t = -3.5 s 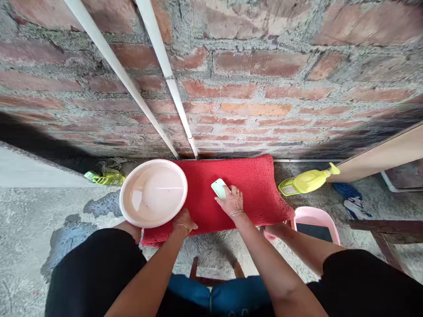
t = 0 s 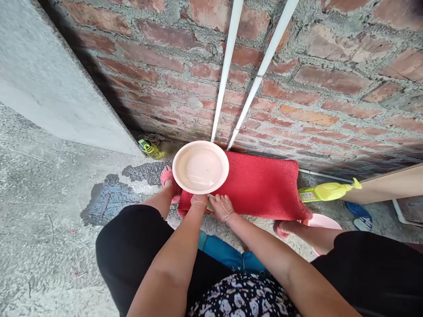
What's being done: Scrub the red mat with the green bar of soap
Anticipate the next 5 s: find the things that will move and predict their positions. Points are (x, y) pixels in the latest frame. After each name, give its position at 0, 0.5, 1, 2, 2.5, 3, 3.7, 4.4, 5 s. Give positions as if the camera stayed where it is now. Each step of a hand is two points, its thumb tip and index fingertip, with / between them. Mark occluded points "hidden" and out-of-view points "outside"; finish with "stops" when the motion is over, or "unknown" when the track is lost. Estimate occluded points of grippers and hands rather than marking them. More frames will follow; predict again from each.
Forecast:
light green soap bar: (211, 204) (237, 194) (229, 182) (253, 184) (231, 173) (309, 202) (240, 165) (269, 167) (299, 178)
right hand: (213, 212)/(210, 199) (233, 204)/(237, 190) (225, 191)/(228, 180) (248, 189)/(254, 183) (229, 182)/(230, 172) (297, 200)/(307, 203) (239, 175)/(239, 167) (264, 172)/(269, 167) (292, 181)/(298, 179)

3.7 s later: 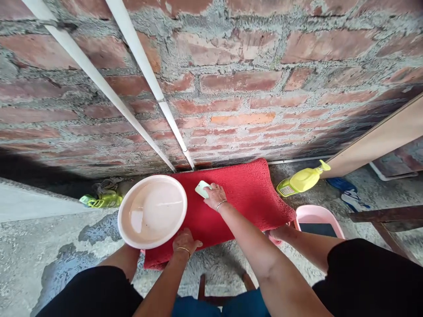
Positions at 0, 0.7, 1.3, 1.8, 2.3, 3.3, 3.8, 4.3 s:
light green soap bar: (204, 188) (236, 180) (270, 179) (218, 204) (241, 206) (287, 211) (212, 220) (267, 211)
right hand: (205, 200)/(204, 190) (231, 187)/(236, 179) (264, 185)/(270, 180) (222, 215)/(221, 204) unknown

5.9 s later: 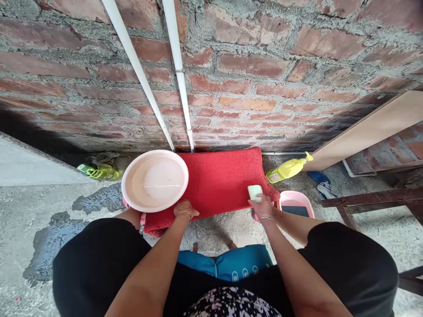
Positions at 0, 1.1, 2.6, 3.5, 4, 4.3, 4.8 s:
light green soap bar: hidden (254, 192) (191, 208) (196, 211) (248, 199) (227, 205) (224, 204)

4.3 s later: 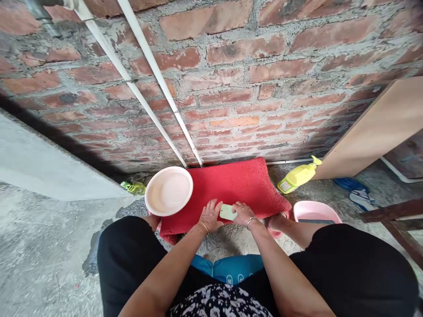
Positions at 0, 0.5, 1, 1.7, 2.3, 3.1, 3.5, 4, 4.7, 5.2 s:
light green soap bar: (228, 212) (225, 211) (206, 184) (217, 175) (203, 171) (225, 193) (200, 198) (210, 207) (190, 214) (191, 215)
left hand: (223, 223)/(221, 202) (229, 219)/(222, 201) (209, 189)/(201, 183) (222, 180)/(211, 173) (210, 173)/(199, 169) (231, 200)/(222, 189) (207, 200)/(196, 194) (215, 213)/(207, 202) (197, 217)/(187, 211) (199, 218)/(189, 212)
right hand: (236, 221)/(233, 213) (227, 218)/(223, 209) (241, 199)/(250, 189) stops

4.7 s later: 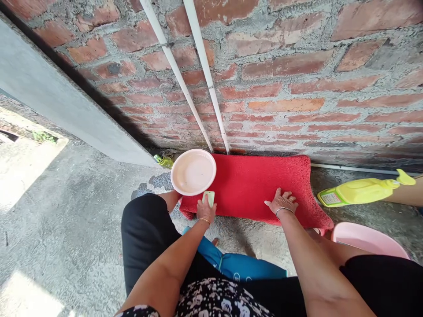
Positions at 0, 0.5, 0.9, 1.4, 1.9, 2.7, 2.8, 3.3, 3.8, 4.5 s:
light green soap bar: (208, 199) (209, 201) (229, 207) (231, 208) (225, 201) (242, 204) (235, 195) (248, 198) (255, 198) (253, 188)
left hand: (215, 204)/(206, 195) (216, 206)/(207, 197) (232, 216)/(228, 201) (233, 217)/(229, 201) (229, 210)/(223, 197) (246, 214)/(241, 199) (240, 204)/(233, 191) (251, 209)/(246, 194) (256, 209)/(254, 194) (256, 196)/(253, 183)

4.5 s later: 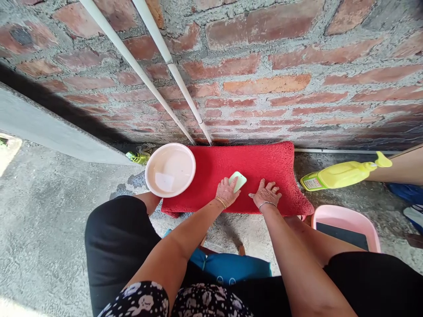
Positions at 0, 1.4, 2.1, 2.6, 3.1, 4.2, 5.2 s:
light green soap bar: (237, 181) (220, 155) (220, 152) (247, 155) (253, 165) (265, 160) (224, 180)
left hand: (239, 191)/(236, 176) (227, 160)/(218, 153) (228, 156)/(217, 151) (253, 162)/(244, 152) (255, 175)/(251, 161) (270, 169)/(264, 156) (228, 188)/(222, 176)

